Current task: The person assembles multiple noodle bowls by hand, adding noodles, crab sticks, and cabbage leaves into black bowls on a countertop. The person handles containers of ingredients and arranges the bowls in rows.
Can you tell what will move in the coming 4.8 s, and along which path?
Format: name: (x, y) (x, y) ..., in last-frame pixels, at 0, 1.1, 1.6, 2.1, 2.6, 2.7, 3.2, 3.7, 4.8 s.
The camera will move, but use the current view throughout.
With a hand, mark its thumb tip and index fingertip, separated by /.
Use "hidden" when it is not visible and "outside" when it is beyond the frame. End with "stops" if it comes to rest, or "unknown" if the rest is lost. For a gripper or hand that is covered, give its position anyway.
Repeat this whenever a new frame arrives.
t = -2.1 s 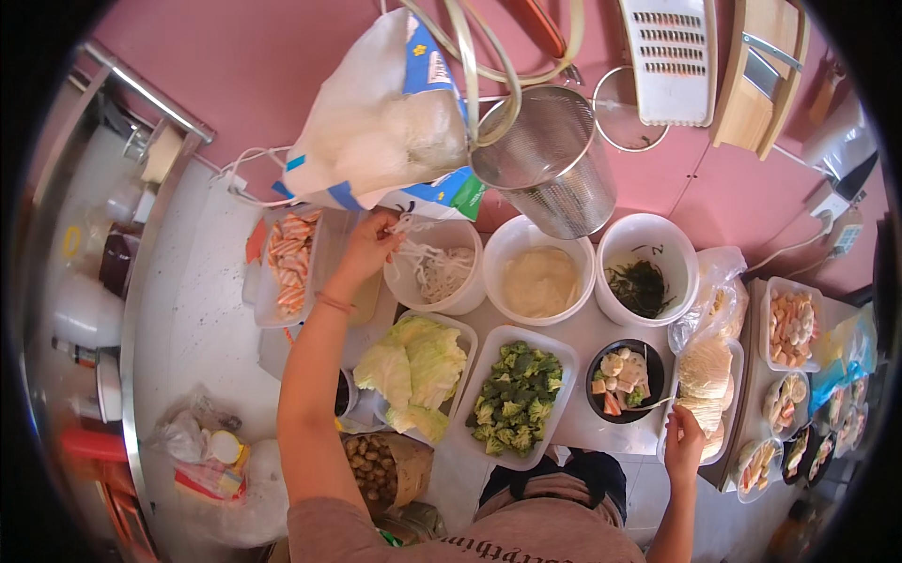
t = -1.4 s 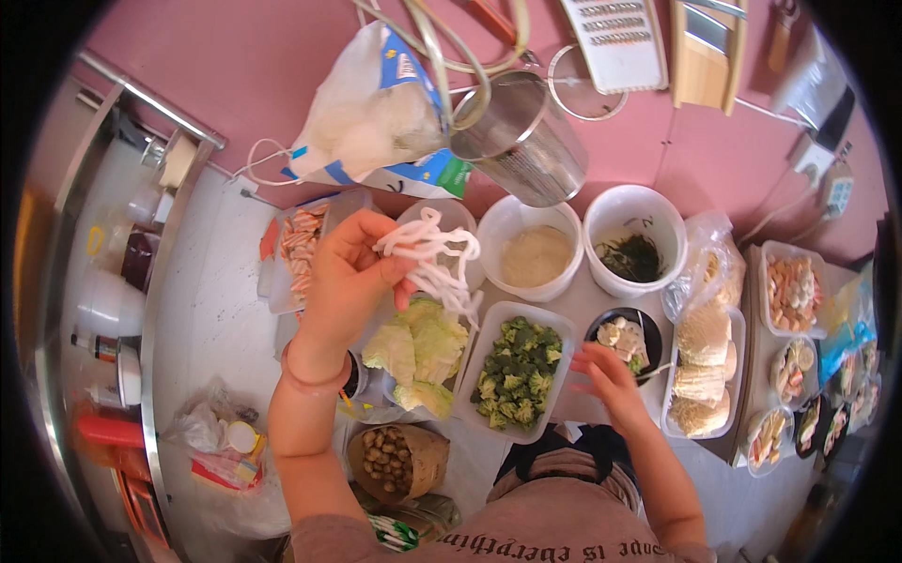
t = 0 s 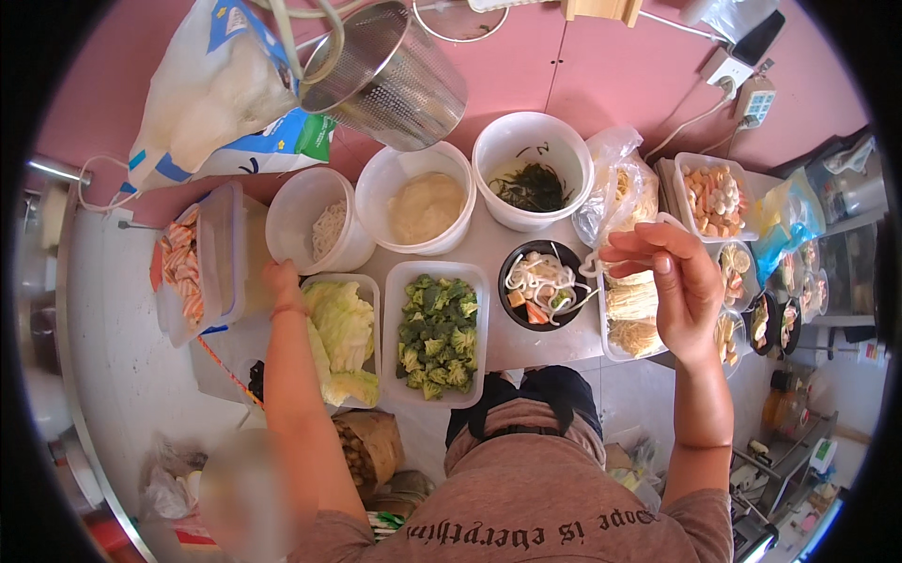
translucent white plastic noodle tub: (318, 221) (325, 222) (280, 221) (281, 291) (556, 433) (627, 422) (603, 456) (578, 453) (722, 405)
left hand: (289, 256)/(284, 254) (303, 255)/(308, 261) (272, 260)/(274, 249) (275, 344)/(262, 324) (418, 498)/(370, 448) (485, 493)/(444, 448) (547, 497)/(511, 474) (534, 489)/(497, 466) (652, 440)/(635, 395)
right hand: (651, 254)/(630, 230) (591, 262)/(597, 264) (662, 265)/(654, 267) (637, 274)/(636, 259) (794, 306)/(787, 295) (771, 313)/(765, 303) (614, 297)/(609, 279) (601, 271)/(600, 261) (641, 396)/(615, 366)

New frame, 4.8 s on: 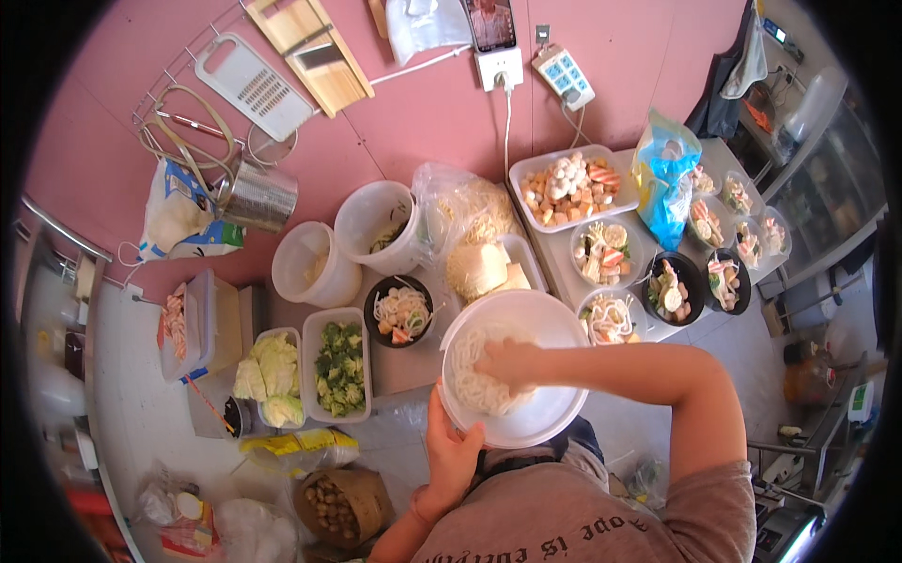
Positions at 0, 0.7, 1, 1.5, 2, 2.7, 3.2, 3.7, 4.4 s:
translucent white plastic noodle tub: (514, 369) (515, 335) (506, 322) (449, 364) (448, 378) (518, 367) (521, 315) (516, 301) (446, 351)
handful of white noodles: hidden (513, 285) (598, 164) (637, 178) (607, 245) stops
handful of white noodles: hidden hidden hidden hidden hidden hidden (549, 272) (755, 109) (668, 293)
left hand: (481, 426)/(449, 380) (481, 387)/(452, 343) (474, 375)/(447, 337) (426, 420)/(394, 388) (421, 437)/(389, 406) (480, 424)/(448, 379) (482, 366)/(454, 320) (477, 355)/(452, 315) (418, 411)/(384, 377)
right hand: (514, 396)/(476, 370) (502, 274)/(491, 266) (598, 100)/(586, 114) (634, 137)/(629, 147) (613, 212)/(610, 199) (522, 411)/(510, 413) (550, 258)/(531, 246) (793, 48)/(774, 43) (674, 283)/(670, 270)

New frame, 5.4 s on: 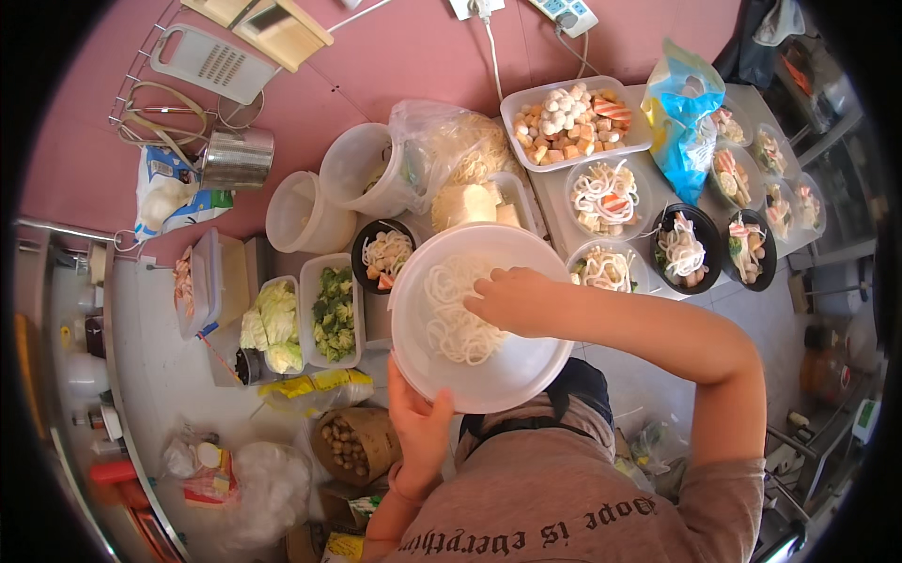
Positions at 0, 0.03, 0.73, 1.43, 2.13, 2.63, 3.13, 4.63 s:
translucent white plastic noodle tub: (481, 318) (484, 318) (470, 306) (413, 341) (429, 365) (412, 374) (451, 363) (726, 357)
left hand: (445, 391)/(402, 342) (450, 391)/(407, 339) (435, 370)/(399, 328) (396, 405)/(360, 378) (419, 433)/(377, 411) (405, 440)/(362, 418) (427, 426)/(389, 395) (696, 404)/(674, 361)
right hand: (495, 318)/(490, 308) (488, 316)/(486, 308) (499, 260)/(472, 264) (631, 209)/(622, 197) (609, 205)/(608, 196) (628, 146)/(627, 147) (622, 231)/(600, 221) unknown

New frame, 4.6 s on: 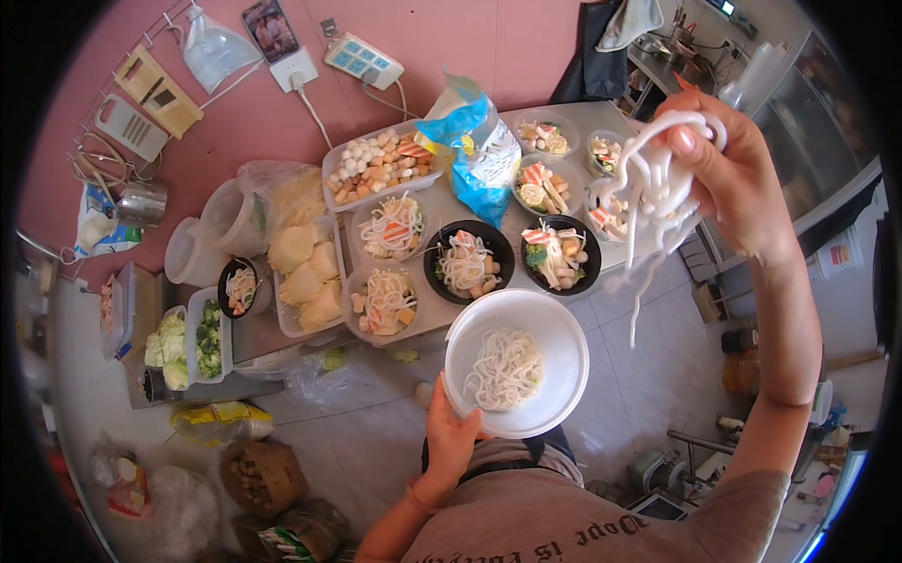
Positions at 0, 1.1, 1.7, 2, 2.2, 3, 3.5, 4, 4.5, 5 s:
translucent white plastic noodle tub: (516, 363) (509, 377) (533, 381) (545, 366) (556, 354) (547, 348) (529, 370) (539, 389) (563, 378) (552, 378)
handful of white noodles: (658, 183) (582, 203) (560, 120) (540, 189) stops
handful of white noodles: hidden hidden hidden hidden hidden (590, 325) (653, 108) (581, 77) (554, 117) (592, 35)
left hand: (480, 412)/(447, 368) (507, 432)/(465, 419) (552, 433)/(505, 434) (563, 423)/(511, 425) (574, 417)/(516, 418) (555, 404)/(505, 399) (543, 424)/(497, 421) (580, 425)/(542, 438) (607, 410)/(570, 432) (595, 415)/(557, 434)
right hand: (675, 125)/(645, 137) (608, 153)/(599, 157) (577, 80)/(568, 89) (562, 275)/(523, 265) (550, 377)/(524, 384) (587, 325)/(570, 327) (640, 46)/(616, 59) (558, 58)/(556, 70) (535, 95)/(531, 96) (588, 17)/(573, 18)

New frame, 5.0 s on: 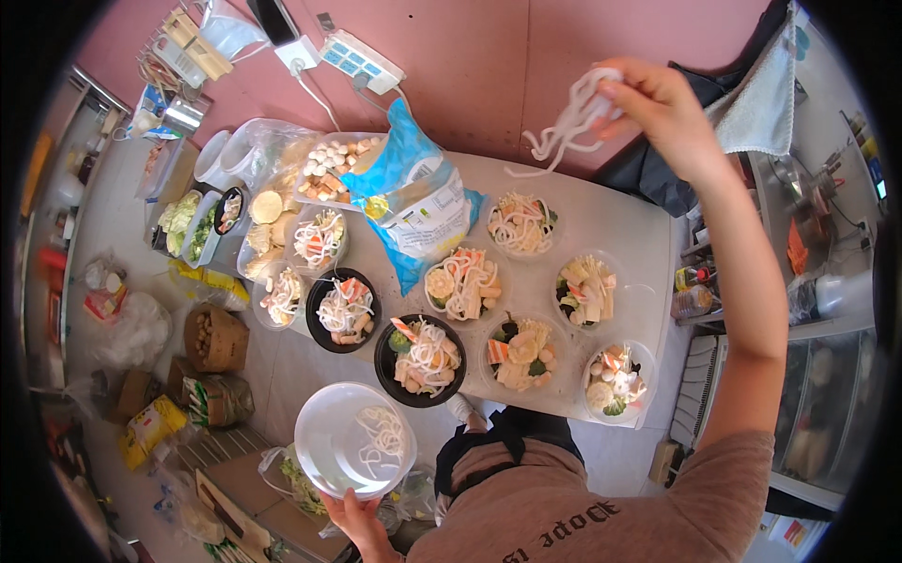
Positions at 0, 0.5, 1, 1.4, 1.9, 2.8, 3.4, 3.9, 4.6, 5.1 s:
translucent white plastic noodle tub: (355, 441) (352, 437) (365, 446) (376, 445) (358, 432) (358, 433) (356, 436) (332, 442) stops
handful of white noodles: (574, 120) (598, 277) (589, 286) stops
handful of white noodles: hidden hidden (368, 436) (396, 437) (342, 423) (553, 334) (520, 357) stops
left hand: (348, 492)/(324, 476) (342, 491)/(318, 472) (360, 504)/(317, 482) (367, 504)/(327, 484) (349, 487)/(320, 468) (345, 483)/(322, 464) (342, 484)/(319, 467) (321, 497)/(296, 475) (314, 489)/(290, 467) (313, 490)/(292, 469)
right hand: (600, 83)/(580, 77) (601, 255)/(597, 256) (391, 446)/(359, 435) (402, 471)/(399, 466) (302, 443)/(298, 424) (538, 334)/(527, 329) (514, 343)/(510, 334) (611, 347)/(597, 339) (710, 376)/(704, 375) (659, 385)/(656, 383)

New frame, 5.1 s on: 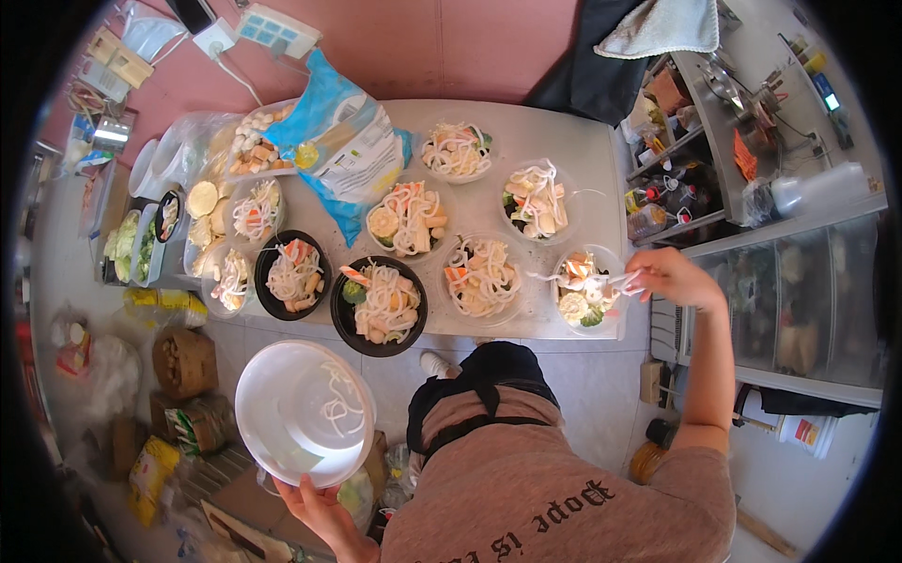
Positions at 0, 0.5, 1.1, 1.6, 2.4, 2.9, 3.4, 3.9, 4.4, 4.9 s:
translucent white plastic noodle tub: (304, 414) (307, 415) (306, 414) (305, 419) (332, 405) (340, 419) (320, 413) (319, 411) (336, 418) (330, 428)
few white noodle strands: (341, 400) (341, 400) (341, 400) (341, 400) (341, 400) (440, 358) (521, 318) (579, 288) stops
left hand: (302, 476)/(277, 460) (303, 477)/(279, 460) (304, 476)/(280, 460) (303, 478)/(277, 462) (329, 468)/(285, 452) (333, 481)/(294, 467) (314, 467)/(295, 449) (317, 472)/(287, 456) (341, 486)/(296, 477) (340, 478)/(315, 469)
right hand: (633, 282)/(629, 281) (684, 282)/(679, 282) (520, 288)/(521, 269) (549, 250)/(545, 250) (399, 401)/(370, 388) (363, 435)/(359, 432) (400, 408)/(353, 400) (576, 292)/(564, 272) (376, 408)/(375, 404) (345, 471)/(342, 466)

